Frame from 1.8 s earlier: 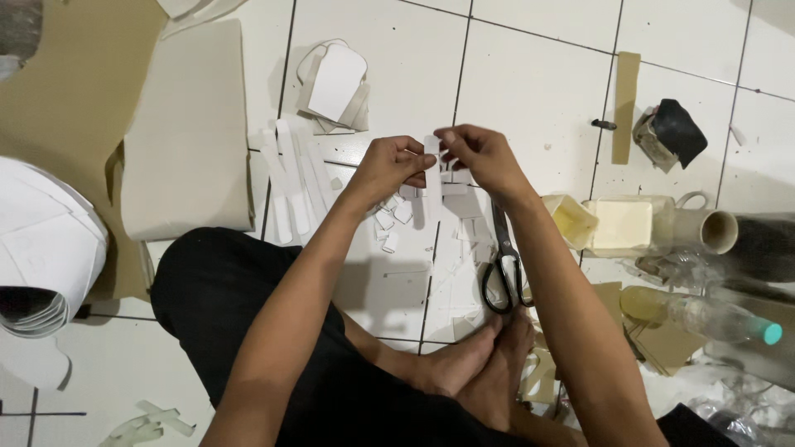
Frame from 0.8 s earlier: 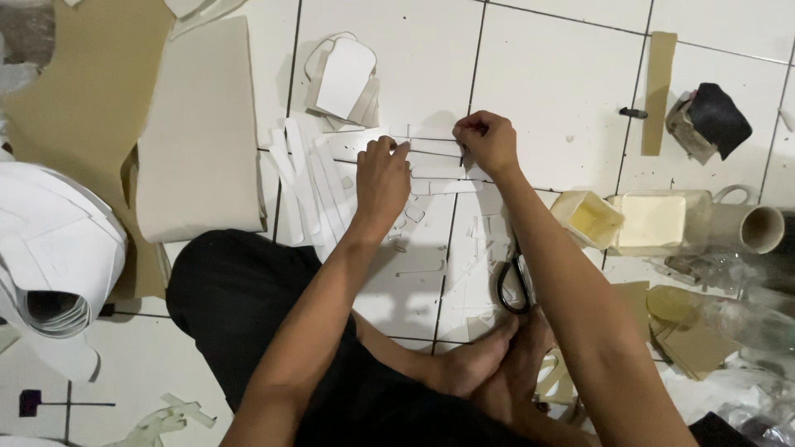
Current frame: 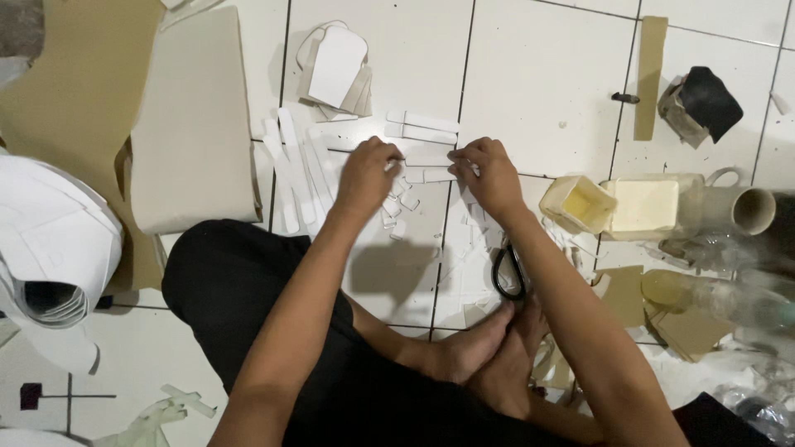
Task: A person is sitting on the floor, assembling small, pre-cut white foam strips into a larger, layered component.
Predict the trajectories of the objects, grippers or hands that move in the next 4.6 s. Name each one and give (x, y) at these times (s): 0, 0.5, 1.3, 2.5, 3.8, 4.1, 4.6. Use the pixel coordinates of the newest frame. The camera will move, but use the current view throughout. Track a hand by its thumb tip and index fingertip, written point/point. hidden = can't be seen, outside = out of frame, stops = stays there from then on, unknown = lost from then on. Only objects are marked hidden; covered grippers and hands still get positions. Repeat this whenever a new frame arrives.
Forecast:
short folded white foam strip: (429, 158) (436, 147) (423, 147) (438, 124) stops
short folded white foam strip: (432, 175) (432, 175) (432, 175) (445, 173) (427, 139) stops
long white foam strip: hidden hidden hidden hidden (310, 170) (326, 183) (400, 269)
left hand: (396, 172)/(400, 162) (420, 188)/(423, 183) (396, 155)/(395, 139) (425, 186)/(431, 167) (321, 150)/(295, 144) (316, 153)/(304, 152) (435, 235)/(433, 236)
right hand: (456, 167)/(452, 157) (455, 164)/(459, 155) (448, 155)/(461, 150) (465, 182)/(465, 167) (413, 244)/(410, 237) (419, 253)/(415, 246) (432, 218)/(433, 227)

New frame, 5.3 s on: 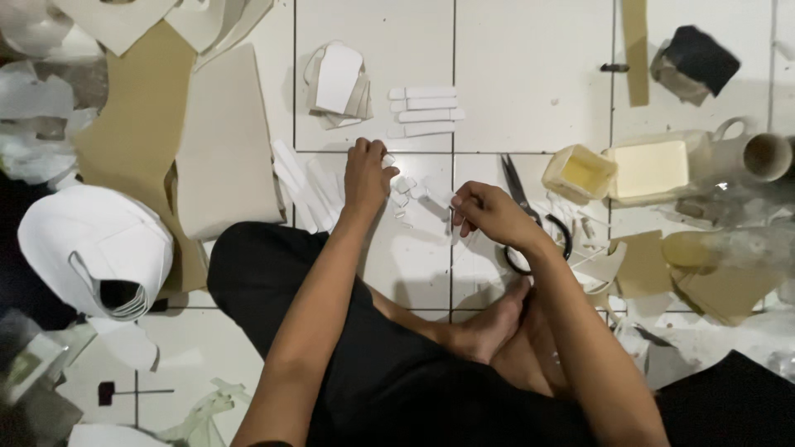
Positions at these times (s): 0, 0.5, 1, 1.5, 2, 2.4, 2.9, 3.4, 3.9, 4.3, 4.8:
long white foam strip: (455, 221) (492, 183) (494, 158) (477, 176) (460, 218) (462, 202) (443, 203) (454, 187) (448, 167) (451, 170) (440, 182)
small metal buckle ring: (391, 173) (419, 183) (429, 185) (425, 182) (423, 179) (428, 176) (429, 174) (429, 176) (418, 174) (418, 179) hidden
left hand: (394, 169)/(383, 156) (415, 184)/(422, 177) (426, 186)/(432, 181) (430, 183)/(430, 183) (425, 176)/(422, 181) (437, 185)/(435, 183) (431, 176)/(429, 176) (432, 183)/(429, 175) (417, 172)/(420, 164) (418, 181)/(421, 176) (438, 190)/(441, 188)
right hand: (458, 205)/(452, 208) (493, 161)/(475, 150) (496, 153)/(499, 137) (474, 167)/(481, 167) (437, 191)/(432, 184) (440, 181)/(438, 174) (426, 189)/(428, 184) (439, 179)/(435, 174) (456, 166)/(458, 172) (459, 172)/(469, 173) (453, 170)/(451, 173)

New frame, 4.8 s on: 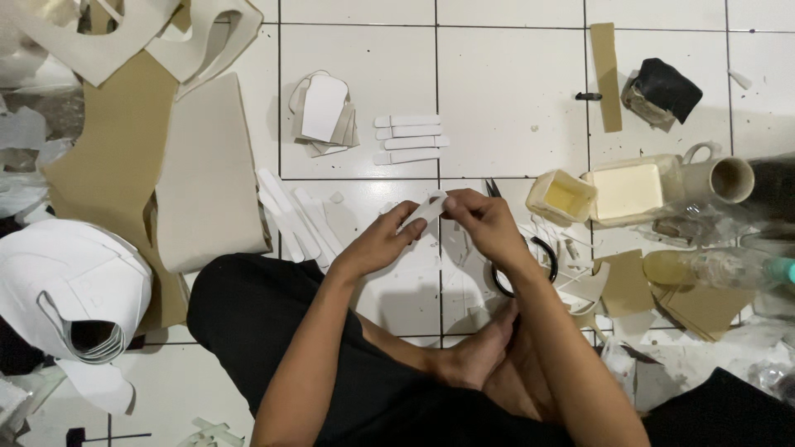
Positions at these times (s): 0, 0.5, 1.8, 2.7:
left hand: (424, 219)/(428, 216) (430, 216)/(432, 216) (401, 205)/(400, 208) (413, 207)/(413, 218)
right hand: (439, 200)/(437, 202) (442, 208)/(449, 201) (448, 210)/(448, 203) (424, 219)/(422, 228)

